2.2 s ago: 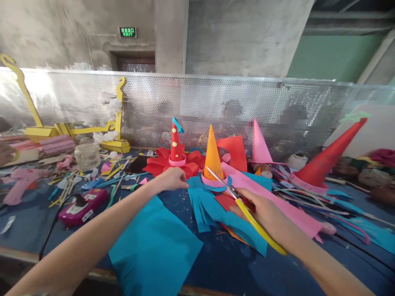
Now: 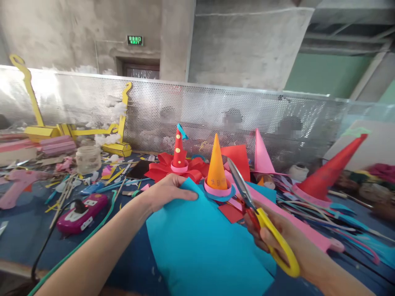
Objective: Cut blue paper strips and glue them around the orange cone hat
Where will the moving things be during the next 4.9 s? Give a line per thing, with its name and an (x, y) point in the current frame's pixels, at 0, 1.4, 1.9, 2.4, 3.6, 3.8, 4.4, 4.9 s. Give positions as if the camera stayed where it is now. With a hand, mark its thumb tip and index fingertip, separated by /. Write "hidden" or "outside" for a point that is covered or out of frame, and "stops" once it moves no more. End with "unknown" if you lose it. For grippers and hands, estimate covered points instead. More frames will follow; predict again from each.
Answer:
large blue paper sheet: (204, 245) (189, 246) (191, 246) (172, 226) (179, 267) (177, 269) (177, 271) (179, 272)
scissors with red and yellow handles: (259, 218) hidden (226, 225) hidden (264, 237) stops
left hand: (199, 198)/(199, 197) (195, 194)/(193, 195) (197, 199)/(196, 199) (169, 179)/(169, 181) (164, 225)/(171, 205) (168, 227)/(170, 223) (166, 221)/(169, 224) (163, 227)/(166, 229)

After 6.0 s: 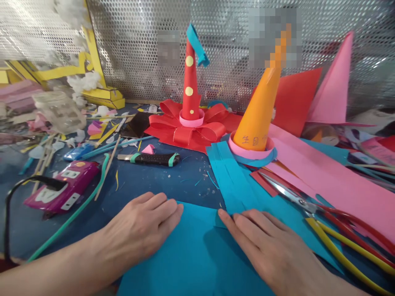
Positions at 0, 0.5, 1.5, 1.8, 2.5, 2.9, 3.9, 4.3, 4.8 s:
large blue paper sheet: (196, 257) (196, 263) (202, 263) (202, 262) (209, 272) (207, 280) (215, 268) (208, 269) (244, 290)
left hand: (171, 216)/(182, 209) (175, 212)/(189, 204) (165, 222)/(182, 207) (153, 225)/(176, 207) (160, 224)/(190, 213) (173, 232)/(191, 215) (179, 247)/(181, 223) (167, 231)/(166, 201) (211, 194)/(193, 199)
right hand: (244, 232)/(220, 211) (243, 229)/(217, 207) (253, 239)/(224, 216) (258, 239)/(228, 218) (265, 236)/(235, 226) (186, 249)/(195, 219) (264, 222)/(250, 220) (224, 222)/(218, 216) (279, 255)/(312, 262)

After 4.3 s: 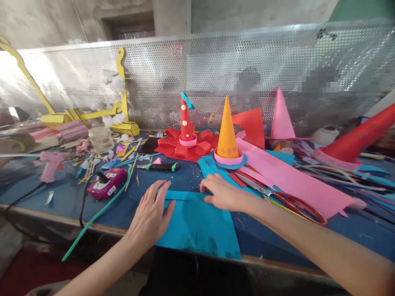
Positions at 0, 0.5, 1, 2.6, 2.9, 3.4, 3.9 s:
large blue paper sheet: (196, 224) (205, 205) (216, 160) (178, 135) (182, 139) (187, 141) (193, 127)
scissors with red and yellow handles: (283, 200) (283, 200) (283, 200) hidden (273, 220) (264, 217) (260, 210)
left hand: (172, 201)/(171, 184) (190, 165)/(184, 172) (163, 135)/(186, 138) (178, 139)/(176, 130) (181, 142)/(179, 135) (185, 145)/(184, 136) (155, 134)/(170, 129)
right hand: (207, 199)/(203, 196) (218, 188)/(233, 192) (237, 161)/(228, 158) unknown

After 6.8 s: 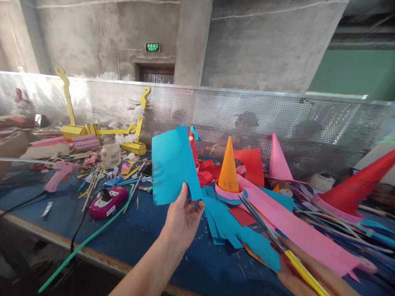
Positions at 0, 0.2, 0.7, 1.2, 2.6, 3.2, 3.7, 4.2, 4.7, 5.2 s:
large blue paper sheet: (175, 166) (173, 169) (195, 183) (195, 186) (203, 229) (201, 234) (203, 237) (204, 237) (205, 237) (211, 240)
scissors with red and yellow handles: (287, 251) (277, 255) (284, 262) stops
left hand: (188, 182)/(190, 185) (185, 186)/(189, 187) (209, 209)/(208, 204) (216, 215)/(205, 200) (217, 211)/(206, 211) (216, 213)/(210, 215) (207, 214)/(197, 214) (203, 210)/(190, 213) (192, 207)/(187, 212) (199, 211)/(199, 213)
right hand: (283, 267)/(268, 235) (282, 266)/(268, 236) (238, 206)/(223, 204) (224, 204)/(229, 224) (223, 205)/(244, 219) (221, 212)/(226, 223) (227, 215)/(226, 225) (232, 215)/(238, 226) (240, 216)/(241, 225) (225, 214)/(232, 227)

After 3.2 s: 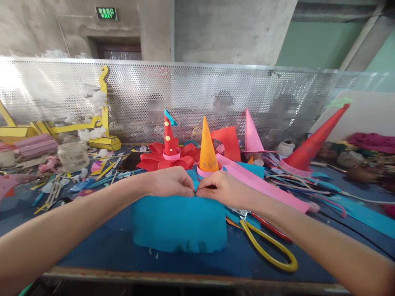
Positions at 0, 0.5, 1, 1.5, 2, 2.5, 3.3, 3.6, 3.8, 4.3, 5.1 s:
large blue paper sheet: (179, 220) (183, 222) (184, 221) (185, 221) (190, 223) (194, 229) (192, 225) (199, 216) (196, 212) (192, 227) (183, 224)
left hand: (193, 196)/(187, 200) (185, 199)/(174, 202) (181, 196)/(168, 202) (170, 195)/(166, 201) (176, 197)/(178, 199) (193, 195)/(188, 206) (181, 202)/(177, 211) (174, 196)/(171, 206) (170, 192)/(168, 202) (168, 187)/(162, 191) (171, 185)/(167, 185)
right hand: (198, 193)/(204, 203) (205, 195)/(205, 204) (210, 194)/(216, 203) (217, 193)/(220, 201) (204, 194)/(211, 205) (202, 198)/(208, 207) (211, 200)/(213, 210) (220, 193)/(214, 198) (223, 191)/(226, 200) (227, 205)/(224, 208) (245, 210)/(239, 210)

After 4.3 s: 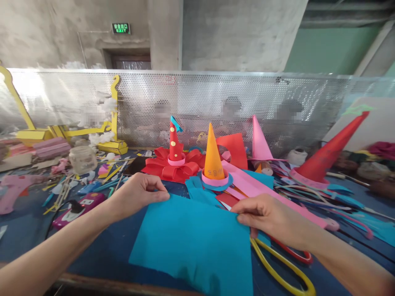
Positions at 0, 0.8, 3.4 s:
large blue paper sheet: (194, 240) (185, 236) (168, 219)
scissors with red and yellow handles: (267, 245) (267, 245) (229, 269)
left hand: (171, 195)/(165, 199) (174, 193)/(170, 193) (167, 183)/(163, 174)
right hand: (233, 218)/(229, 221) (253, 224)/(246, 224) (241, 241)/(209, 276)

